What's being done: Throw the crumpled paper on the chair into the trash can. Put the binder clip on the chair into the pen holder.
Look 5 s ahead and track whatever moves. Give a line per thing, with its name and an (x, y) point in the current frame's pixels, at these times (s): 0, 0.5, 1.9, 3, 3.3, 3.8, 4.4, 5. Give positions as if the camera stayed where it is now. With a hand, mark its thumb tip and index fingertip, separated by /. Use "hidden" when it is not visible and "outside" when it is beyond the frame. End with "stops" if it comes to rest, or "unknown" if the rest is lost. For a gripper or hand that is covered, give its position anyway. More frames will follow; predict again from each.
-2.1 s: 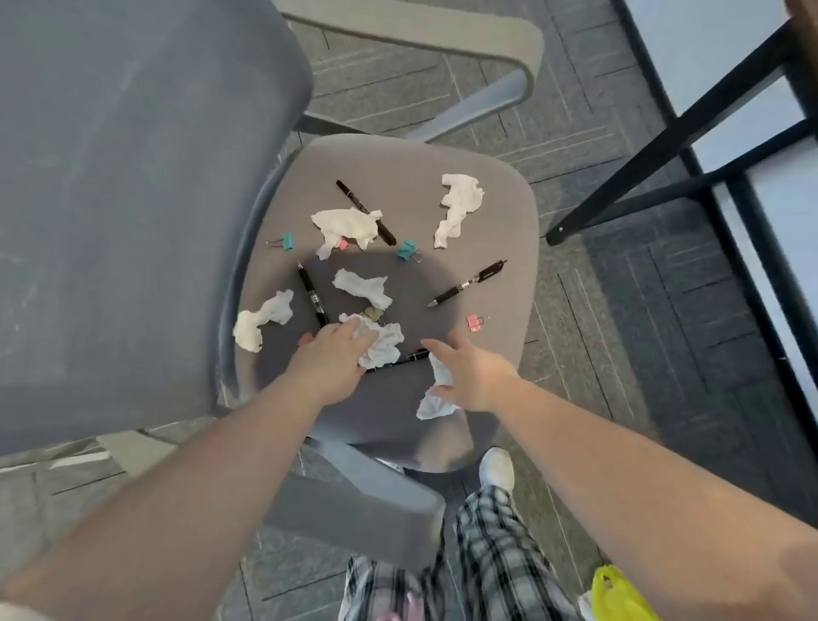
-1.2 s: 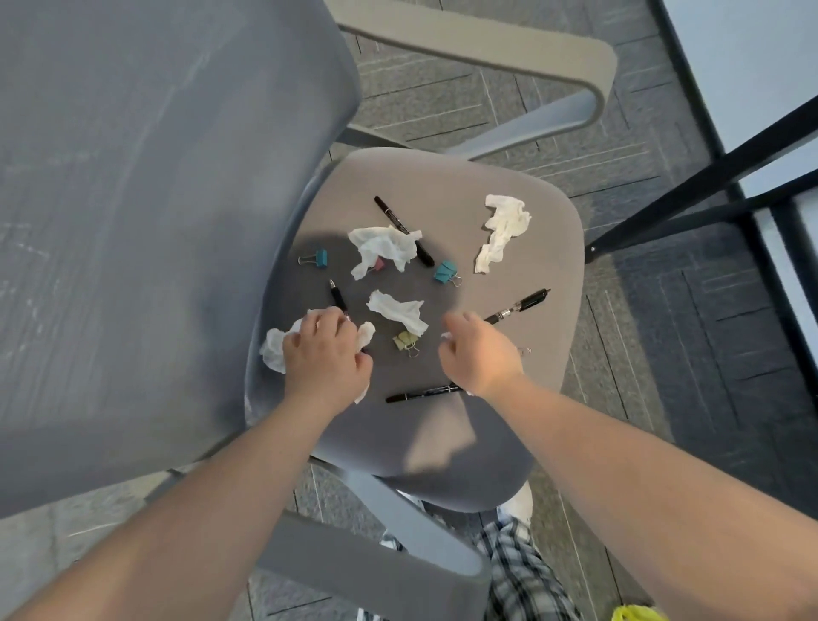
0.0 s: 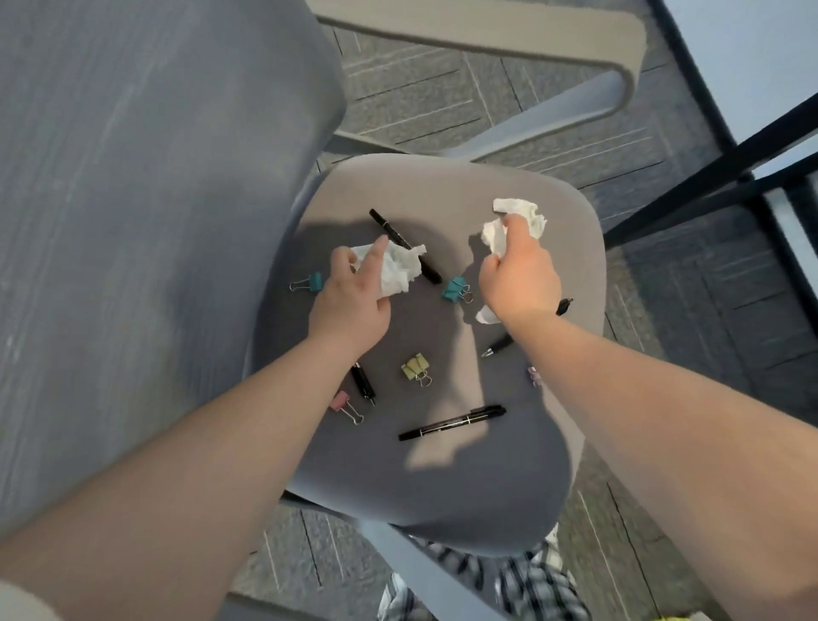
crumpled white paper: (487, 315) (503, 321) outside outside outside hidden hidden hidden
crumpled white paper: (395, 266) (404, 275) outside outside outside hidden hidden hidden
crumpled white paper: (521, 215) (493, 241) outside outside outside hidden hidden hidden
left hand: (380, 296)/(379, 236) (387, 285)/(389, 265) outside outside outside outside outside (678, 542)/(669, 482)
right hand: (502, 256)/(503, 222) (509, 271)/(505, 255) outside outside outside outside outside (729, 568)/(734, 512)

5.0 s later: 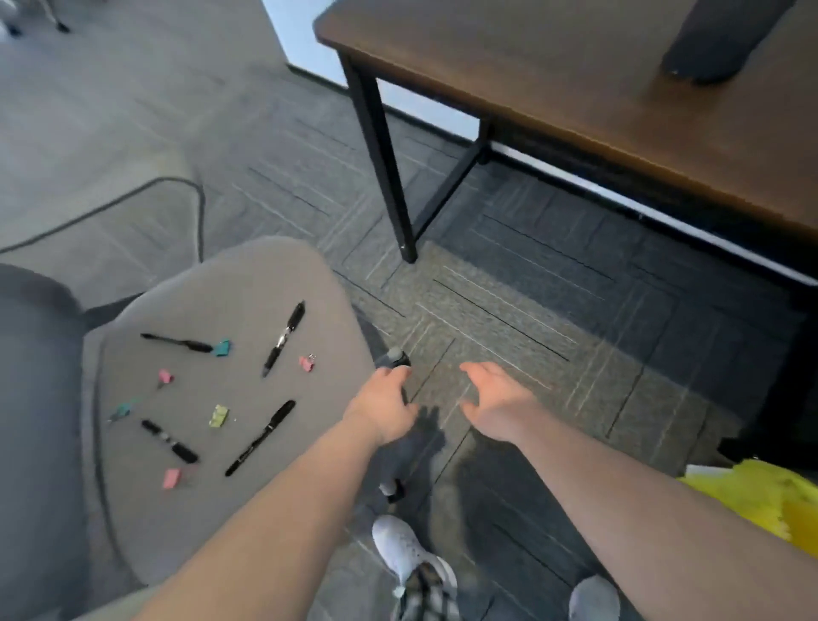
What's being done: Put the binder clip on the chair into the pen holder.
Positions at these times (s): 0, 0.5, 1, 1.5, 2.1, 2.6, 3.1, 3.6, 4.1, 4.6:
teal binder clip: (222, 348) (222, 348) (222, 348) (222, 348) (223, 353) (203, 366) (183, 384) (169, 375) (169, 352) (168, 325)
pink binder clip: (165, 378) (165, 378) (165, 378) (165, 378) (165, 378) (165, 378) (165, 378) (164, 378) (179, 385) (166, 329)
left hand: (417, 404)/(408, 371) (216, 425)/(223, 403) (211, 433)/(220, 409) (160, 422)/(163, 432) (187, 461)/(165, 453) (186, 480)/(168, 471) (164, 480)/(158, 487) (124, 406)/(111, 422) (130, 411)/(130, 414) (101, 357)/(98, 365)
right hand: (464, 398)/(459, 359) (309, 376)/(299, 365) (303, 363)/(302, 357) (229, 343)/(222, 349) (217, 361)/(224, 342) (194, 369)/(200, 357) (176, 392)/(181, 375) (148, 379)/(156, 364) (164, 385)/(169, 374) (147, 330)/(160, 320)

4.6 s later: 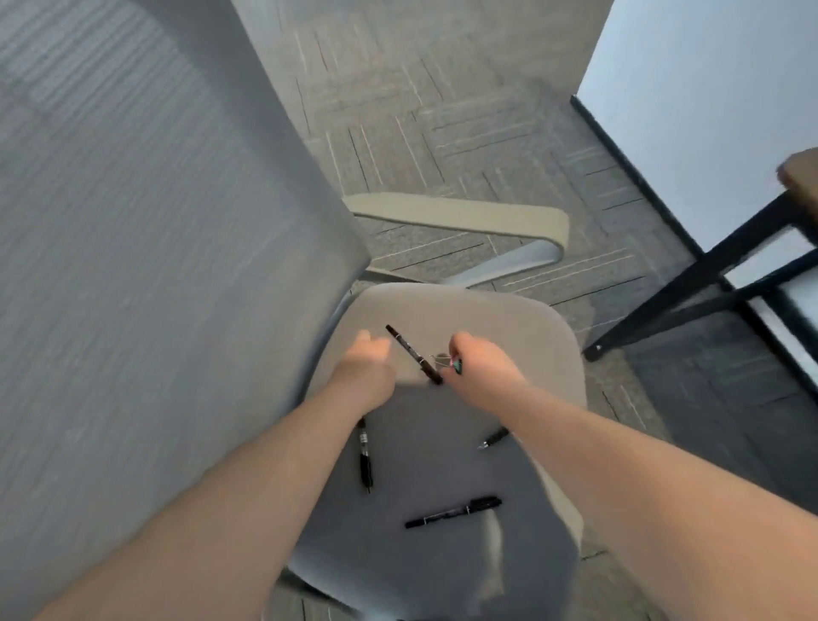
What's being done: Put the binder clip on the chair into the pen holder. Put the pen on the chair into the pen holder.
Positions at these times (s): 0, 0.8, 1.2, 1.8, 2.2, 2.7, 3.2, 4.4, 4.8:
teal binder clip: (456, 365) outside outside outside outside outside hidden hidden hidden
pink binder clip: (445, 361) outside outside outside hidden hidden hidden hidden hidden
black click pen: (495, 438) (495, 438) (495, 438) (495, 438) (495, 438) (495, 438) (495, 438) (495, 438) (518, 427)
left hand: (389, 359)/(380, 361) outside outside outside outside outside outside (423, 460)/(411, 407) (377, 454)/(373, 437)
right hand: (444, 365)/(455, 357) outside outside outside outside outside outside (530, 460)/(498, 405) (513, 443)/(490, 427)

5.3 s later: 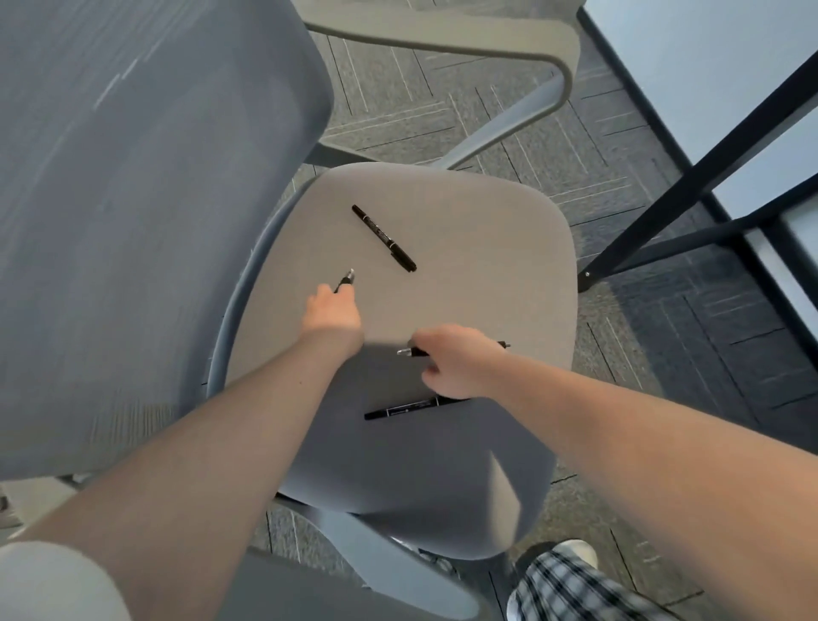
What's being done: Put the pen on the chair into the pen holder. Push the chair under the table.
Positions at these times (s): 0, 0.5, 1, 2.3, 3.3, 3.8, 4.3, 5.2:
black click pen: (345, 282) (343, 280) (376, 253) outside outside outside outside hidden
black click pen: (452, 348) (453, 333) (479, 303) outside hidden outside outside hidden
black marker pen: (415, 406) (420, 349) (442, 313) outside hidden outside outside hidden
black marker pen: (385, 238) (385, 238) (384, 254) outside outside outside hidden hidden
left hand: (340, 321)/(342, 302) (364, 281)/(376, 251) (387, 251)/(395, 242) outside outside outside outside unknown
right hand: (424, 366)/(420, 352) (428, 350)/(424, 342) (450, 313)/(447, 311) outside outside outside unknown

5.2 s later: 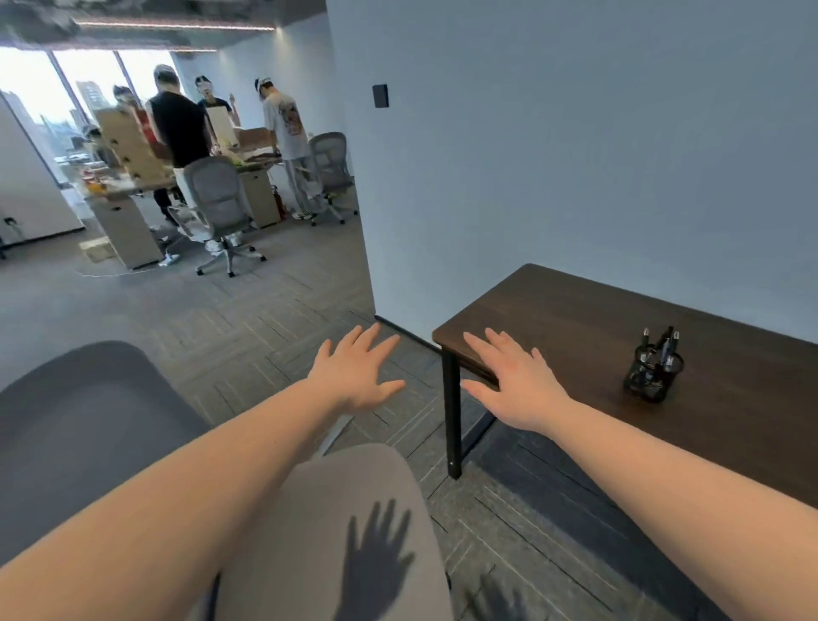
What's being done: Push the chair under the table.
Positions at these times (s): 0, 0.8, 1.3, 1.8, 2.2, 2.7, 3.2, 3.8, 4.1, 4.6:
gray office chair: (256, 525) (256, 525) outside outside outside outside outside outside outside outside
left hand: (405, 378)/(398, 329) (22, 449)/(18, 395) outside outside outside outside outside outside outside/(392, 601) outside/(508, 576)
right hand: (461, 377)/(465, 328) (148, 515)/(165, 432) outside outside outside outside outside outside outside outside

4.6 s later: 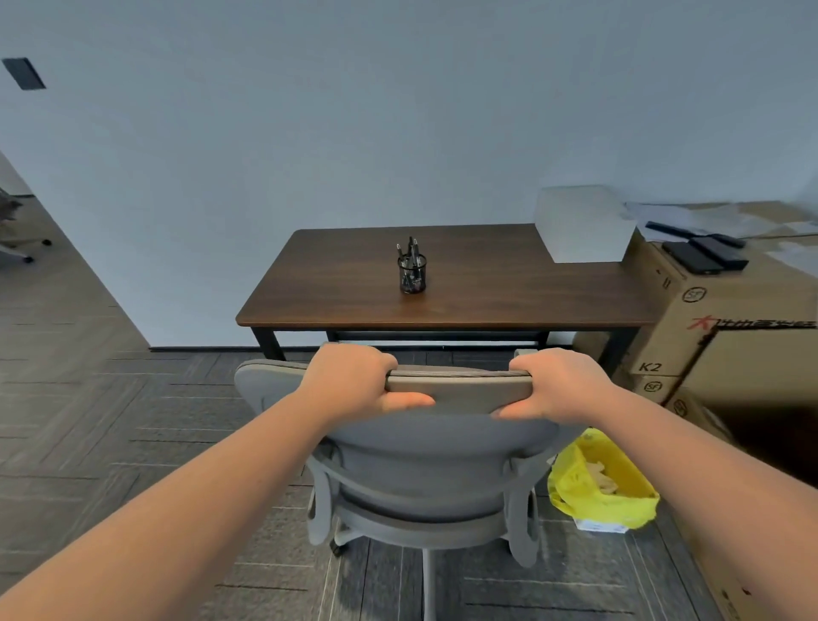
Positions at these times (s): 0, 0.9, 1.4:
gray office chair: (422, 457) (473, 420) (481, 421)
left hand: (431, 403)/(371, 383) (511, 348)/(455, 339) (513, 347)/(457, 340)
right hand: (486, 411)/(512, 391) (553, 361)/(567, 341) (557, 364)/(567, 342)

